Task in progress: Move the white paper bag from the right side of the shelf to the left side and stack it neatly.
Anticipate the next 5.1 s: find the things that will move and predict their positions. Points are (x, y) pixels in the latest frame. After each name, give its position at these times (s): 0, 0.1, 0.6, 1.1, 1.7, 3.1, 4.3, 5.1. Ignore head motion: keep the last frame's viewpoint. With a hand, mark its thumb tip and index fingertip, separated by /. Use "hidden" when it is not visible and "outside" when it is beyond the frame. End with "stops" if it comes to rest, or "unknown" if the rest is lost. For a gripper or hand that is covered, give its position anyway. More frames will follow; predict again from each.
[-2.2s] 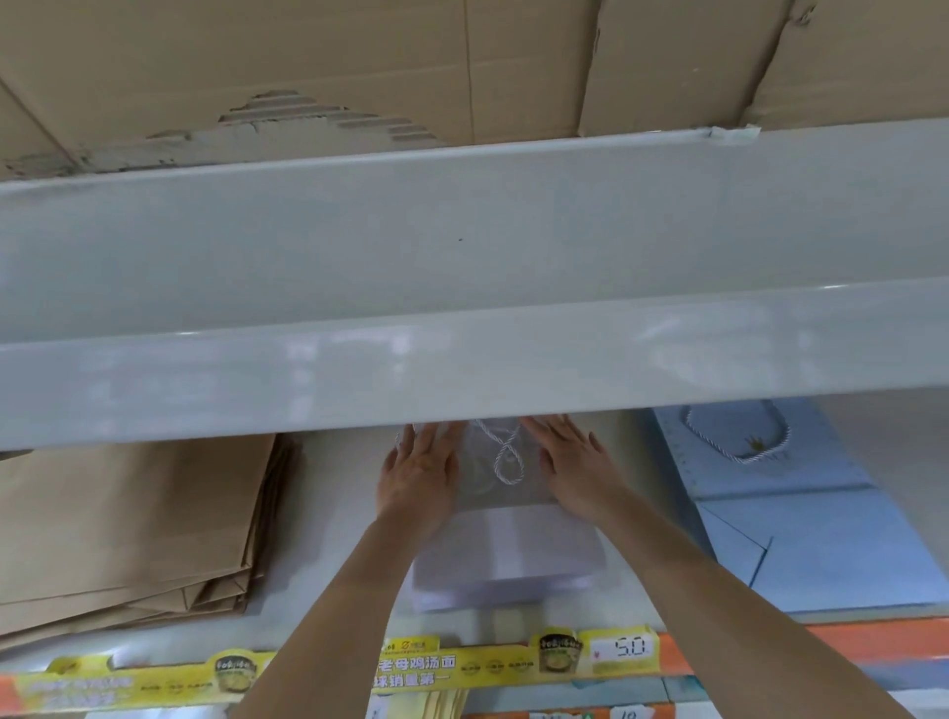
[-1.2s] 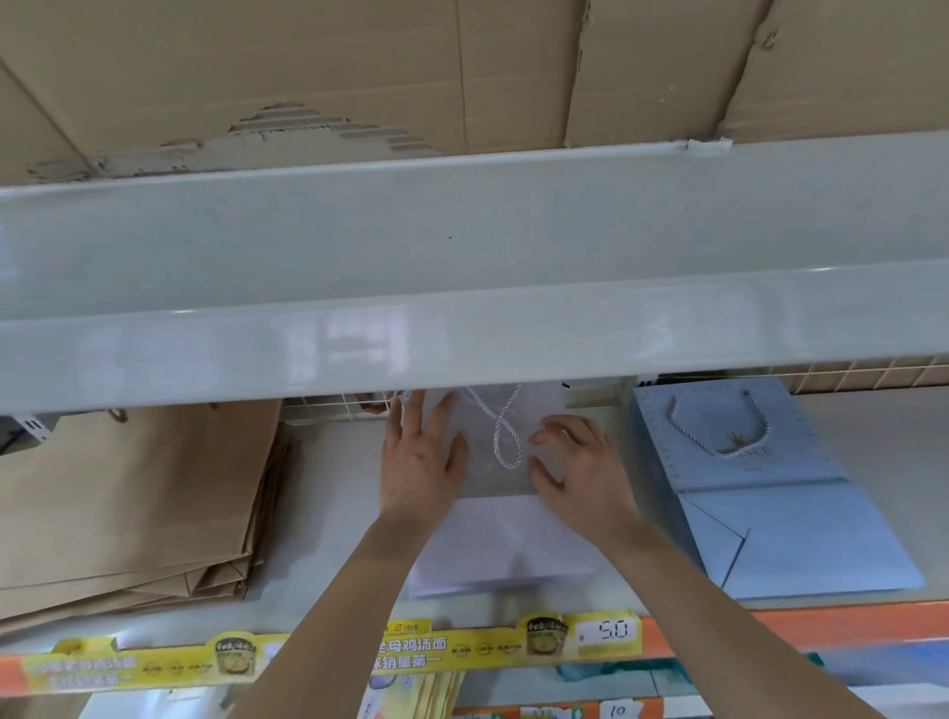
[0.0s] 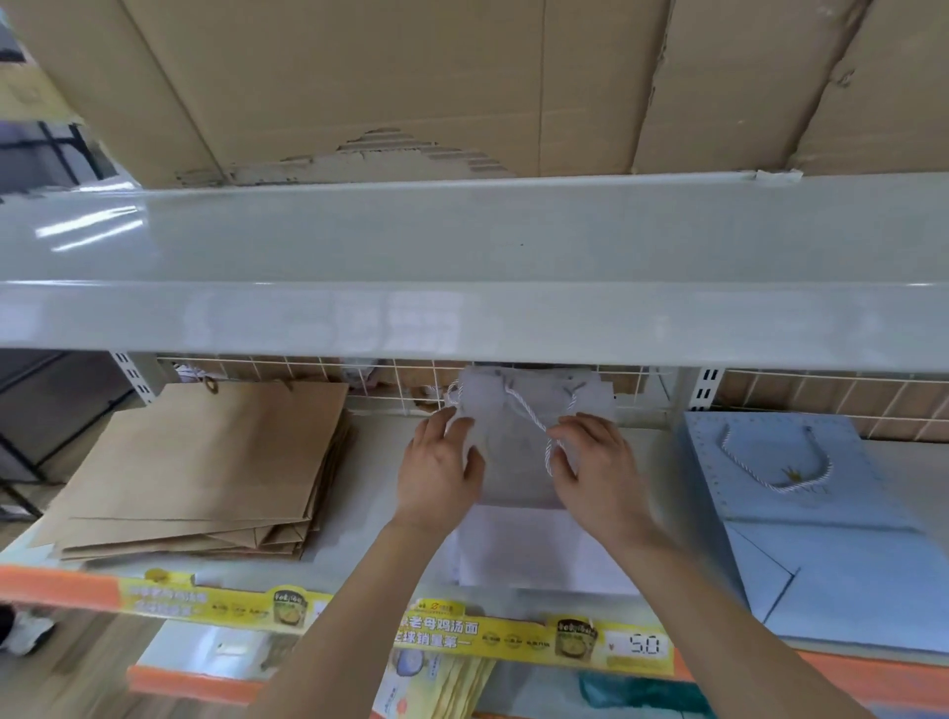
stack of white translucent gift bags: (526, 482) (534, 491) (521, 479) (524, 478) (535, 473) (530, 477) (536, 437) (575, 490)
left hand: (471, 451)/(468, 419) (475, 458)/(469, 421) (530, 611)/(533, 467) (534, 539)/(495, 444) (532, 472)/(511, 415) (491, 415)/(451, 384) (504, 410)/(465, 374) (489, 457)/(469, 457)
right hand: (561, 457)/(553, 443) (552, 461)/(545, 445) (543, 442)/(538, 404) (556, 451)/(538, 423) (585, 455)/(572, 441) (579, 431)/(606, 384) (585, 435)/(586, 405) (610, 444)/(628, 498)

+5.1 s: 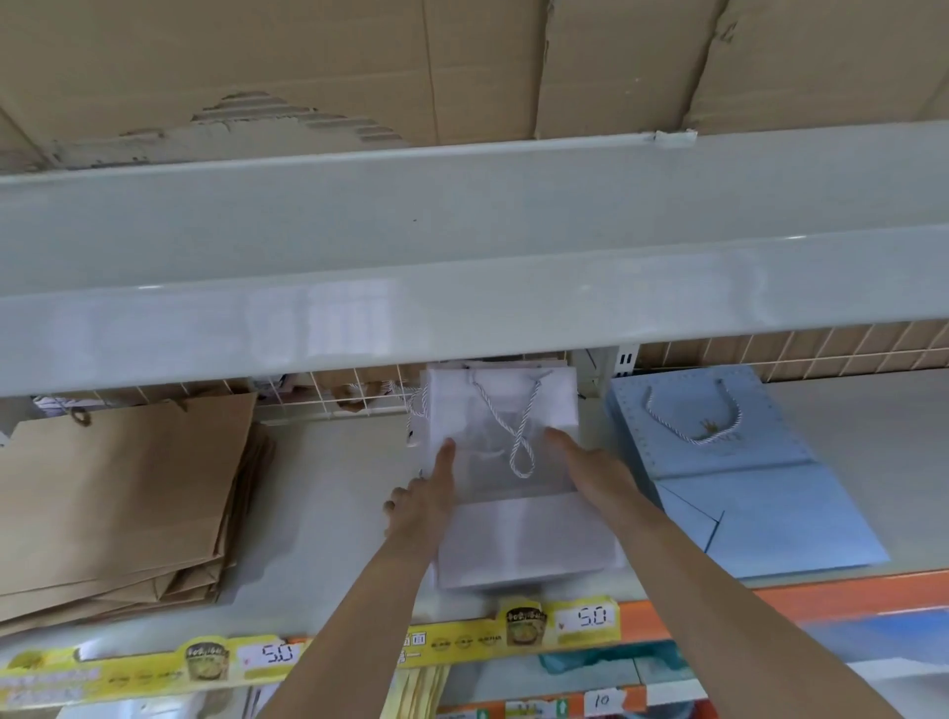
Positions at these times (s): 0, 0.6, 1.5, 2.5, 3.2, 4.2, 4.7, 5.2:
stack of white translucent gift bags: (513, 474) (480, 466) (488, 478) (481, 462) (483, 469) (504, 461) (506, 475) (500, 481)
left hand: (422, 453)/(402, 455) (423, 431)/(405, 468) (422, 420)/(399, 388) (435, 405)/(401, 421) (430, 421)/(404, 426) (453, 428)/(426, 439) (463, 428)/(426, 439) (451, 429)/(412, 435)
right hand: (542, 423)/(565, 474) (541, 422)/(540, 439) (538, 408)/(561, 375) (537, 434)/(536, 432) (528, 434)/(540, 427) (545, 418)/(557, 427) (547, 427)/(562, 431) (519, 499)/(543, 444)

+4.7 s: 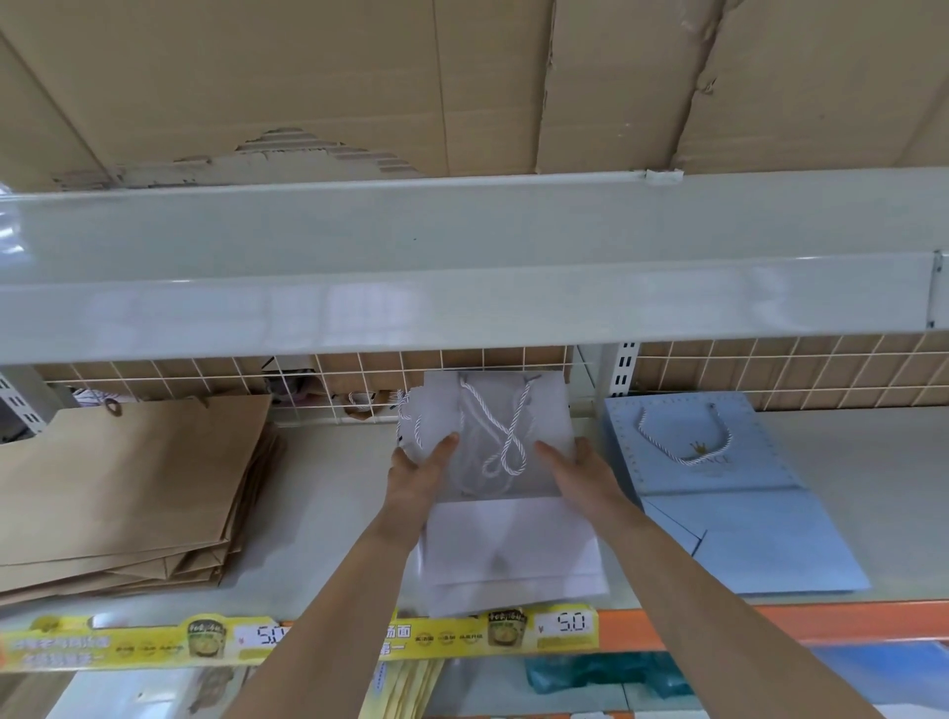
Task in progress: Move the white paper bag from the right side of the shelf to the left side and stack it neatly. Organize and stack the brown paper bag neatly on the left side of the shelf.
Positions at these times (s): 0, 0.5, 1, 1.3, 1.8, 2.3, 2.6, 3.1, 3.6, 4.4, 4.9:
stack of brown paper bags: (130, 489) (130, 489) (130, 489) (130, 489) (130, 489) (130, 489) (130, 489) (130, 489) (149, 494) (156, 506) (135, 482)
left hand: (459, 434)/(425, 444) (448, 436)/(412, 441) (443, 424)/(419, 413) (459, 466)/(420, 441) (439, 462)/(413, 450) (420, 441)/(393, 434) (362, 435)/(346, 416) (166, 464)/(142, 425) (40, 483)/outside (4, 475)/(13, 520) outside/(9, 432)
right hand: (538, 438)/(554, 444) (507, 504)/(536, 455) (512, 542)/(540, 436) (527, 582)/(539, 454) (527, 473)/(546, 451) (547, 428)/(569, 396) (471, 417)/(480, 396) (292, 454)/(308, 430) (201, 481)/(278, 458) (194, 522)/(205, 513) (223, 507)/(241, 463)

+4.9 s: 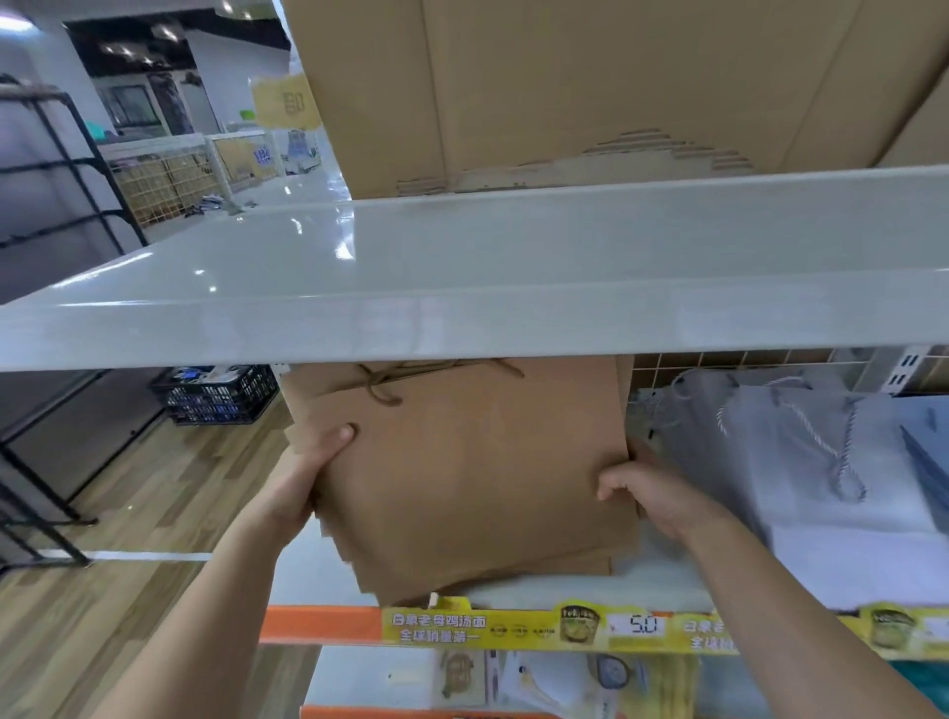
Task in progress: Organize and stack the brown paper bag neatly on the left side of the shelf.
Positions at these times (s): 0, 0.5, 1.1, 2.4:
stack of brown paper bags: (467, 471) (479, 483) (478, 483) (483, 490)
left hand: (355, 431)/(357, 422) (354, 466)/(353, 433) (401, 511)/(374, 459) (415, 489)/(361, 451)
right hand: (600, 498)/(585, 456) (582, 481)/(581, 442) (552, 509)/(582, 460) (561, 485)/(587, 466)

